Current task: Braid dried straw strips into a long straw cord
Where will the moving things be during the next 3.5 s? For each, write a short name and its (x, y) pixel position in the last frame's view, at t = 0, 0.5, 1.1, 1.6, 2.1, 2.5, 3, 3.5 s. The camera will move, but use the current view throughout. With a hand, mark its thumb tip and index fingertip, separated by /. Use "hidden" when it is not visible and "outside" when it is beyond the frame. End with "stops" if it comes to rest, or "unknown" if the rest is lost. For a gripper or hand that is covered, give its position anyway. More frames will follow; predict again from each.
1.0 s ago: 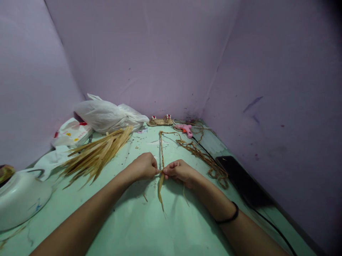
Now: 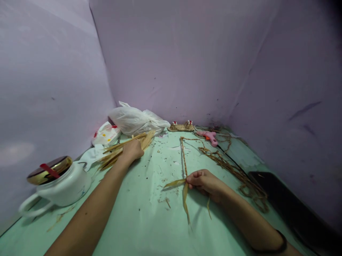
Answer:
narrow dried straw strip: hidden (140, 163) (142, 177) (159, 188) (161, 192) (157, 196) (157, 210) (163, 215)
left hand: (140, 152)/(140, 151) (139, 159)/(135, 161) (159, 163)/(160, 165) (175, 179)/(177, 181) (181, 181)/(180, 184) (183, 181)/(181, 184) (183, 181)/(183, 183) (185, 183)/(184, 184)

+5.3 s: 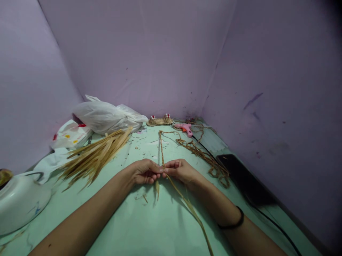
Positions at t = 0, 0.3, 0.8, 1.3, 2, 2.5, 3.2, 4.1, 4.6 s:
narrow dried straw strip: (192, 212) (193, 213) (196, 211) (198, 209) (202, 205) (199, 214) (189, 216) (195, 218) hidden
right hand: (161, 171)/(161, 172) (160, 172)/(160, 173) (167, 174)/(165, 175) (170, 176)/(171, 180) (165, 170)/(167, 178) (165, 175)/(166, 180) (165, 176)/(165, 175) (167, 175)/(167, 177) (165, 185)/(163, 190)

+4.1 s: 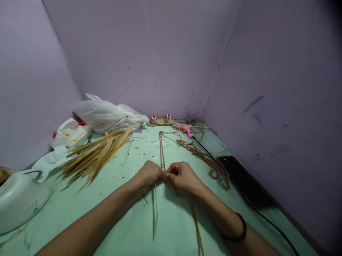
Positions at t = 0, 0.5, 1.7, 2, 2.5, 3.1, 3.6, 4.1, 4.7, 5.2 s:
braided straw cord: (162, 152) (163, 153) (163, 153) (160, 155) (159, 157) (158, 159) (161, 152) stops
narrow dried straw strip: (195, 220) hidden (149, 215) (149, 216) (149, 214) (149, 211) (146, 213) (148, 208) (145, 210) (145, 212)
wide dried straw strip: hidden hidden hidden hidden hidden (153, 144) (194, 202) (203, 203) (197, 201) (196, 201)
right hand: (168, 175)/(167, 178) (165, 186)/(163, 191) (188, 176)/(190, 178) (181, 151)/(180, 153) (128, 133)/(129, 135) (139, 114)/(138, 112) (171, 172)/(173, 172) (180, 173)/(175, 174) (176, 179)/(172, 179) (173, 177)/(173, 181)

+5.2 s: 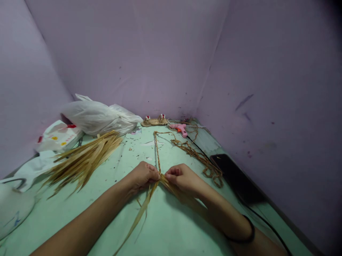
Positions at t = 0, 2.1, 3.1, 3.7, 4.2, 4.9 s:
narrow dried straw strip: (138, 217) hidden (142, 222) (128, 217) (126, 219) (121, 218)
wide dried straw strip: (190, 201) (192, 225) (199, 216) (169, 223) (170, 222) (164, 224)
right hand: (167, 179)/(167, 183) (162, 181)/(162, 180) (163, 179)/(164, 180) (161, 179)/(163, 176) stops

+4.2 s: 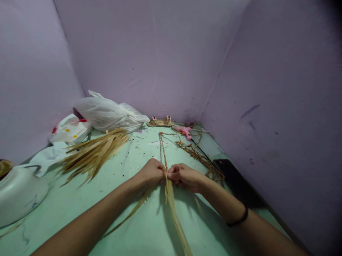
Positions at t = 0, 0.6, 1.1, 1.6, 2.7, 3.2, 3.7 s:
narrow dried straw strip: (134, 210) (130, 210) (139, 215) hidden (183, 226) (196, 235) hidden
wide dried straw strip: (175, 217) (169, 218) (169, 221) (171, 236) (164, 225) (168, 224) (168, 222)
right hand: (167, 177)/(171, 176) (166, 175)/(171, 176) (166, 177)/(171, 176) (169, 179)/(170, 179) (171, 177)/(170, 179) (175, 183)/(174, 187) (178, 172)/(178, 176)

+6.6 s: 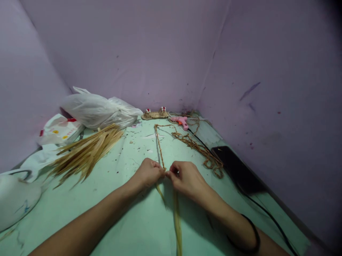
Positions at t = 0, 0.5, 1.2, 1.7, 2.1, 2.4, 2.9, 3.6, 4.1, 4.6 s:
narrow dried straw strip: (177, 219) (175, 221) (154, 217) (156, 193) (160, 184) (158, 188) (152, 202) (154, 212) (153, 213) (151, 213)
wide dried straw strip: hidden hidden (202, 214) hidden hidden hidden (191, 206) (202, 213) stops
curved dried straw strip: hidden hidden hidden hidden hidden (92, 148) (120, 188) (138, 186) (129, 193) (130, 190)
left hand: (163, 176)/(160, 178) (163, 175)/(160, 175) (156, 177)/(155, 182) (91, 139)/(93, 139) (97, 144)/(100, 145) (93, 139)/(96, 142) (128, 177)/(128, 176) (148, 178)/(150, 180) (150, 178)/(148, 184) (148, 175)/(143, 180)
right hand: (169, 175)/(169, 178) (164, 181)/(166, 189) (162, 174)/(163, 176) (157, 170)/(162, 178) (157, 170)/(161, 177) (157, 170)/(162, 177) (158, 172)/(162, 177) (161, 174)/(163, 177) stops

